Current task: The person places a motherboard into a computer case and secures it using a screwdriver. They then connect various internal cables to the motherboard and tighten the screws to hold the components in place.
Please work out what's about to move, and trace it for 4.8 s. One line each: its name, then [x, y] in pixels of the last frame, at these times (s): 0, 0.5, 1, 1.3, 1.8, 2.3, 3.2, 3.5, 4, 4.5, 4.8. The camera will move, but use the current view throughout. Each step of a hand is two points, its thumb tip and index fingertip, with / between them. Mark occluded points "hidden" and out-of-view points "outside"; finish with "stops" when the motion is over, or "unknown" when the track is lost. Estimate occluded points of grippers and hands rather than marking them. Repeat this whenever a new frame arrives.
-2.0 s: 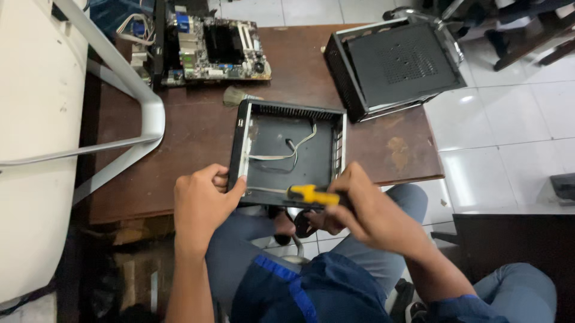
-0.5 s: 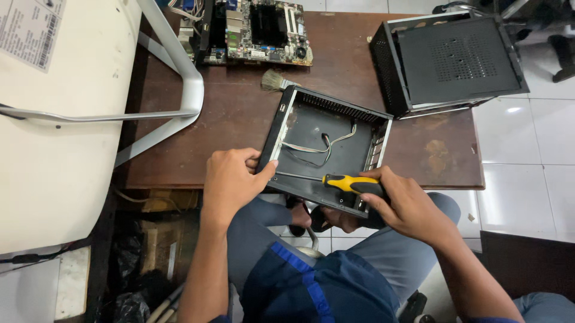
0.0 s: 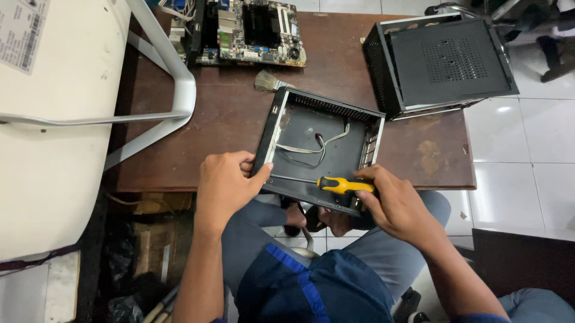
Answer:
left hand: [271, 168]/[257, 160] [270, 170]/[257, 162] [272, 169]/[258, 162] [270, 169]/[257, 161] [272, 168]/[258, 160] [275, 168]/[259, 160] [274, 169]/[262, 169] [273, 170]/[261, 164] [272, 168]/[260, 175] stops
right hand: [359, 192]/[355, 176] [362, 198]/[360, 170] [373, 192]/[377, 175] [372, 197]/[377, 180] [369, 198]/[370, 182] [364, 197]/[372, 185] [379, 178]/[374, 182] [368, 203]/[369, 186] [374, 204]/[377, 179] [371, 198]/[373, 187] [363, 208]/[370, 185]

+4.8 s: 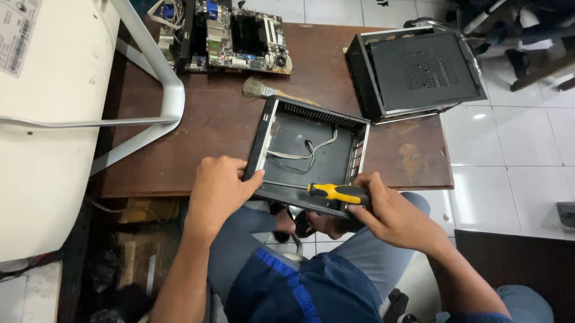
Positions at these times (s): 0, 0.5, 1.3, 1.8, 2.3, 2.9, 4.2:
open black computer case: [308, 156] [310, 157] [310, 155] [313, 161] [298, 170] [297, 171] [303, 176]
yellow and black screwdriver: [322, 190] [321, 190] [324, 190] [333, 189] [382, 180] [394, 176] [335, 96]
bundle of thin case wires: [304, 156] [304, 156] [304, 156] [304, 156] [304, 156] [304, 156] [296, 146]
left hand: [262, 172]/[248, 181] [264, 174]/[249, 181] [266, 176]/[250, 179] [268, 163]/[256, 154] [282, 126]/[288, 107] [256, 135]/[261, 106] [287, 169]/[291, 166]
right hand: [349, 208]/[355, 185] [352, 193]/[357, 191] [355, 204]/[351, 187] [360, 199]/[351, 181] [417, 190]/[408, 174] [427, 193]/[427, 177] [338, 127]/[327, 108]

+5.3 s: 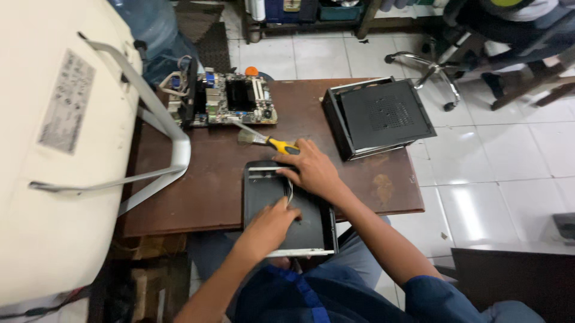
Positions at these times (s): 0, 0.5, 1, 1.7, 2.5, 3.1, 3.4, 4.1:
yellow and black screwdriver: [277, 144] [277, 141] [276, 142] [292, 127] [290, 129] [328, 144] [325, 157] [322, 164]
bundle of thin case wires: [289, 193] [273, 210] [267, 219] [265, 223] [280, 209] [262, 196] [257, 179] [242, 163]
left hand: [284, 221]/[300, 217] [264, 244]/[270, 214] [276, 247]/[282, 224] [276, 209]/[278, 171] [300, 196]/[296, 190] [288, 172]/[287, 171] [283, 171]/[284, 169] [276, 164]/[274, 163]
right hand: [278, 171]/[275, 158] [279, 168]/[276, 153] [279, 169]/[277, 156] [297, 150]/[288, 141] [294, 155]/[287, 145] [330, 171]/[322, 153] [330, 180]/[327, 158] [329, 183]/[332, 166]

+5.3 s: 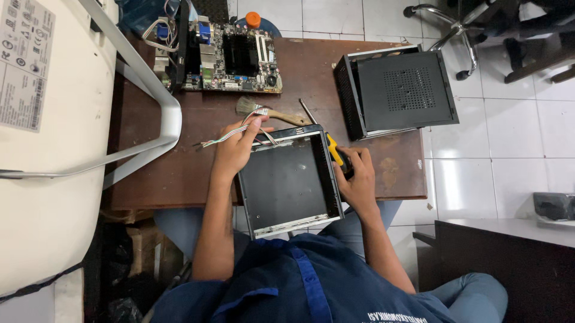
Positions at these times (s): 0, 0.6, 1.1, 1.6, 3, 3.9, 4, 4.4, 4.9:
motherboard with black heatsink: [240, 58] [240, 58] [238, 57] [235, 55] [306, 115] [289, 180] stops
bundle of thin case wires: [237, 131] [231, 129] [229, 128] [228, 128] [226, 128] [221, 129] stops
right hand: [334, 162]/[338, 148] [283, 103]/[288, 64] [243, 100]/[222, 27] [243, 79]/[224, 43] [334, 167]/[316, 116] [306, 203]/[300, 201] [308, 200]/[300, 198] [296, 210]/[287, 167] [298, 203]/[299, 153]

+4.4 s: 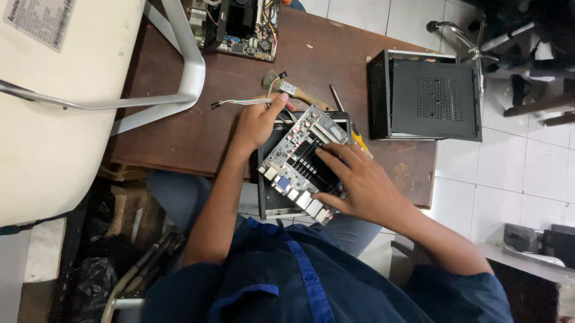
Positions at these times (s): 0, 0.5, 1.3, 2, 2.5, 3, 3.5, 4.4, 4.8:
motherboard with black heatsink: [314, 163] [312, 165] [313, 179] [303, 170] [302, 170] [303, 167] [297, 168] stops
bundle of thin case wires: [252, 101] [253, 101] [255, 99] [253, 101] [257, 111] [268, 144] stops
left hand: [285, 95]/[293, 109] [284, 95]/[294, 108] [284, 94]/[295, 107] [285, 95]/[294, 108] [296, 113]/[287, 98] [311, 179]/[318, 152] [311, 183]/[312, 155] [304, 176]/[305, 150] [311, 180]/[310, 154]
right hand: [314, 199]/[314, 153] [313, 192]/[324, 142] [333, 194]/[310, 160] [318, 169]/[310, 137] [337, 164]/[338, 147] [352, 168]/[355, 154] [344, 209]/[350, 194] [332, 207]/[339, 203] [332, 207]/[340, 200]

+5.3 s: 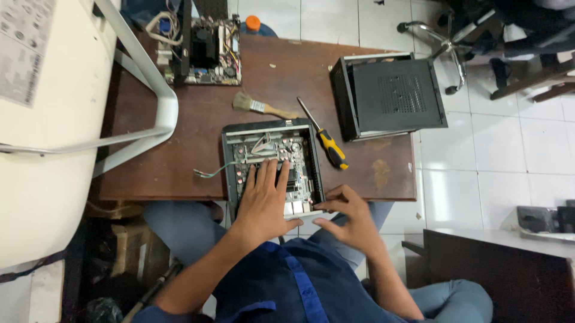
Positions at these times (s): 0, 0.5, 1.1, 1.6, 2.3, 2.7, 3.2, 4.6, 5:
wooden-handled paintbrush: [264, 109] [267, 105] [265, 136] [260, 150] [262, 138] [257, 161] [270, 140] [273, 147] [263, 152]
left hand: [299, 225]/[288, 162] [300, 223]/[290, 167] [292, 228]/[291, 173] [290, 229]/[291, 174] [282, 230]/[293, 179] [273, 230]/[286, 187] [274, 233]/[289, 189] [290, 238]/[292, 184] [293, 233]/[298, 182]
right hand: [312, 219]/[315, 208] [271, 113]/[273, 100] [284, 140]/[277, 128] [263, 157]/[262, 151] [249, 145]/[251, 141] [245, 164]/[241, 161] [257, 135]/[268, 137] [257, 143]/[265, 146] [242, 145]/[258, 151]

